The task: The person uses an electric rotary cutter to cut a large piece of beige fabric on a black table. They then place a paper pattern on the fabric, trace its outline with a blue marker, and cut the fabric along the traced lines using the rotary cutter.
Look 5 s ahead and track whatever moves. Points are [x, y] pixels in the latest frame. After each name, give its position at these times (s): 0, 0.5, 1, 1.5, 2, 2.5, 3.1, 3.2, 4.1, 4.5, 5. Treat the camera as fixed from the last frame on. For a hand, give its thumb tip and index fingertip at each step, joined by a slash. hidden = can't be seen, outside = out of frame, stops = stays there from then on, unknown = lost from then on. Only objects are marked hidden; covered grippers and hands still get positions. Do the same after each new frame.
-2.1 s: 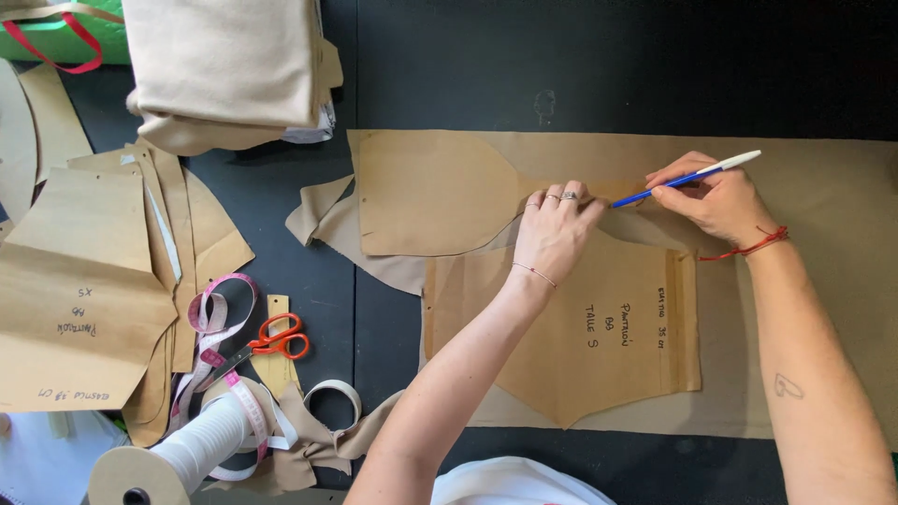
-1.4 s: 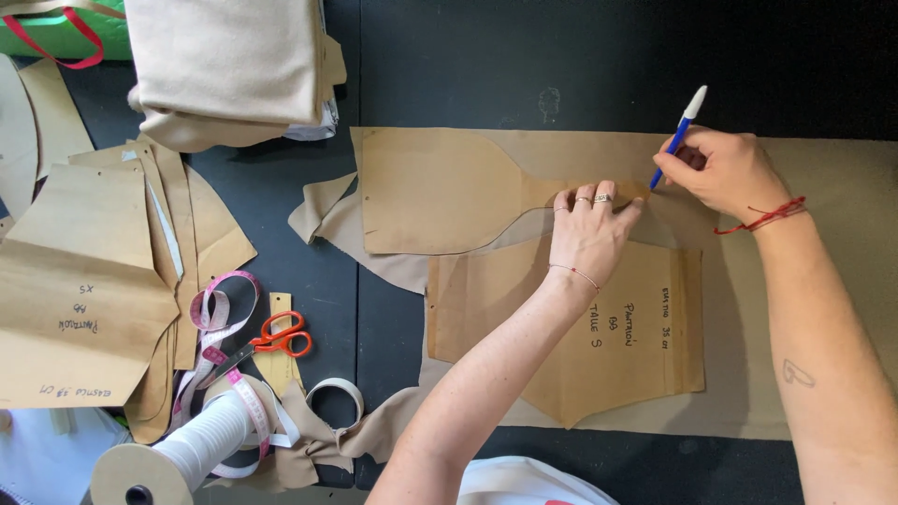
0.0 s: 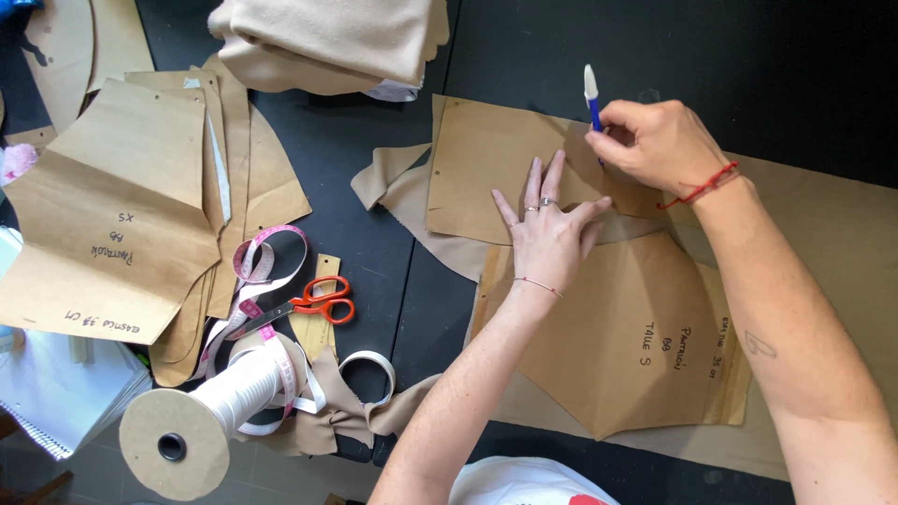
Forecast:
blue pen with white cap: [595, 112] [585, 45] [811, 349] [769, 381] stops
paddle-shaped brown paper pattern: [505, 168] [505, 168] [542, 165] [573, 307] [548, 311] [586, 327] outside outside outside stops
brown paper trouser pattern, size S: [617, 337] [617, 337] [617, 337] [617, 337] [676, 332] [726, 365] outside outside outside stops
green electric rotary cutter: hidden hidden hidden outside outside outside outside outside outside outside [845, 475]
left hand: [595, 225]/[604, 205] [566, 222]/[571, 203] [460, 197]/[455, 190] [508, 335]/[500, 330] [523, 351]/[489, 316] [560, 368]/[550, 363] outside/[864, 379] [897, 428]/[855, 401] [719, 487]/[733, 486] [717, 484]/[725, 484] [718, 482]/[721, 481]
right hand: [593, 138]/[604, 136] [559, 76]/[560, 72] [789, 357]/[797, 379] [867, 469]/[888, 478] outside outside outside outside outside outside/[804, 503] [786, 437]/[817, 426]

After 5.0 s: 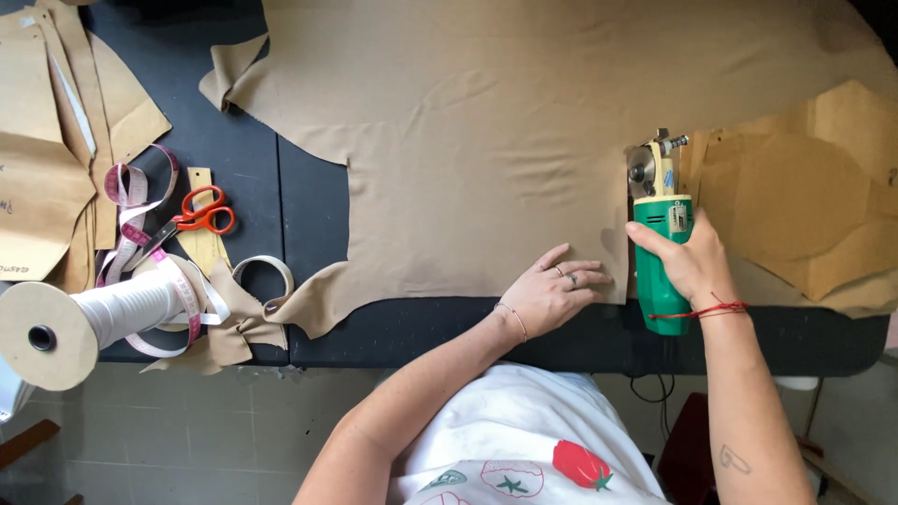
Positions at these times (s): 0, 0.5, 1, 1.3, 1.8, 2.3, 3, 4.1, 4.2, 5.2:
green electric rotary cutter: [662, 231] [667, 149] [697, 97] [663, 88] [605, 78] [550, 59] [525, 31] [390, 75] [377, 76] [255, 92]
left hand: [594, 297]/[599, 297] [590, 251]/[582, 249] [556, 155]/[575, 146] [553, 157]/[571, 149] [554, 157]/[568, 150] [545, 157]/[560, 150] [477, 151]/[491, 126] [475, 152]/[487, 126] [473, 150]/[488, 129] [487, 160]/[497, 128]
right hand: [623, 223]/[663, 217] [646, 165]/[665, 151] [711, 142]/[704, 95] [682, 133]/[672, 91] [620, 126]/[620, 85] [569, 103]/[573, 64] [578, 56]/[552, 25] [443, 105]/[425, 59] [430, 105]/[415, 65] [313, 126]/[314, 84]

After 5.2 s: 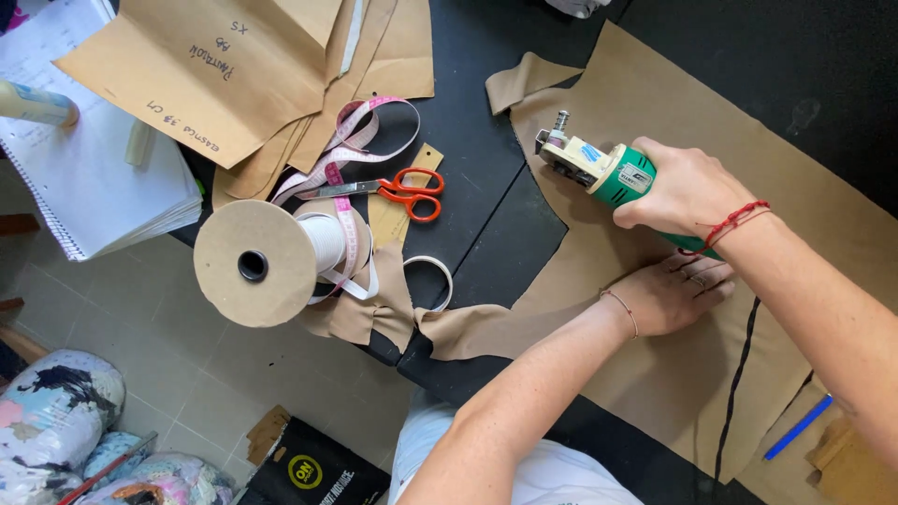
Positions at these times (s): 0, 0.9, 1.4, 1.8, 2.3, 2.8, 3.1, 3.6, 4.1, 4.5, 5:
green electric rotary cutter: [620, 177] [637, 269] outside outside [840, 504] [824, 487] [797, 474] [740, 456] [698, 454] [681, 494] [671, 475]
left hand: [701, 307]/[729, 286] [599, 389]/[622, 378] [585, 451]/[596, 455] [707, 504]/[732, 492] [702, 500]/[734, 485] [703, 502]/[734, 486] [705, 504]/[740, 489] [704, 499]/[740, 488] outside [604, 451]/[612, 446] [600, 459]/[601, 465]
right hand: [620, 219]/[635, 175] [623, 314]/[635, 250] outside outside outside/[843, 497] outside/[824, 476] outside/[796, 459] [756, 503]/[745, 447] [717, 504]/[707, 446] outside/[692, 496] outside/[677, 472]

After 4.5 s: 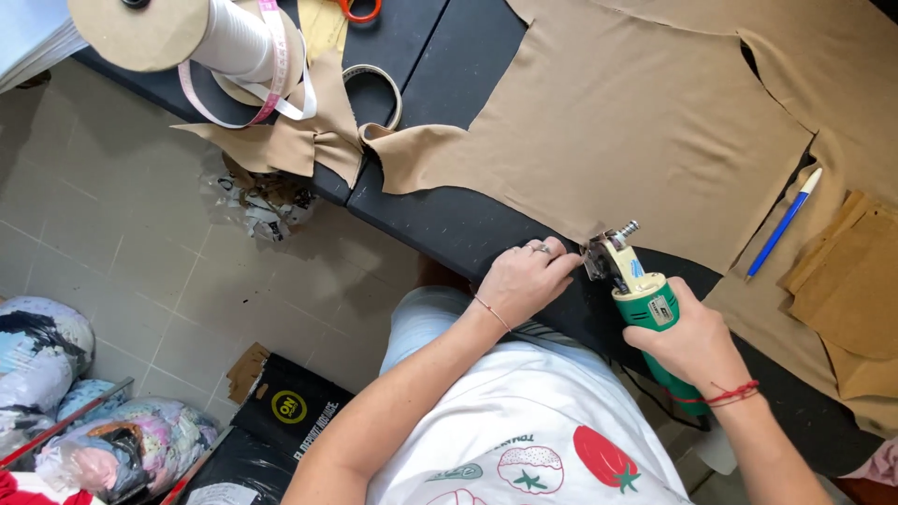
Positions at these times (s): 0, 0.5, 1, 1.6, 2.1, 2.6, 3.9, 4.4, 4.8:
green electric rotary cutter: [643, 302] [632, 276] [605, 216] [561, 143] [539, 163] [531, 198] [494, 95] [519, 54] [526, 43]
long beige fabric scrap: [456, 166] [456, 166] [456, 166] [465, 158] [303, 276] [162, 188] hidden hidden hidden
left hand: [564, 272]/[571, 260] [558, 271]/[559, 279] [529, 287]/[538, 282] [531, 288]/[533, 283] [226, 335]/[234, 338] [108, 223]/[92, 219] [482, 26]/outside [481, 26]/outside [480, 24]/outside
right hand: [634, 335]/[654, 305] [614, 304]/[638, 276] [590, 245]/[615, 211] [539, 182]/[572, 142] [526, 195]/[538, 151] [499, 224]/[537, 183] [457, 49]/[529, 103] [476, 7]/[549, 62] outside/[551, 50]

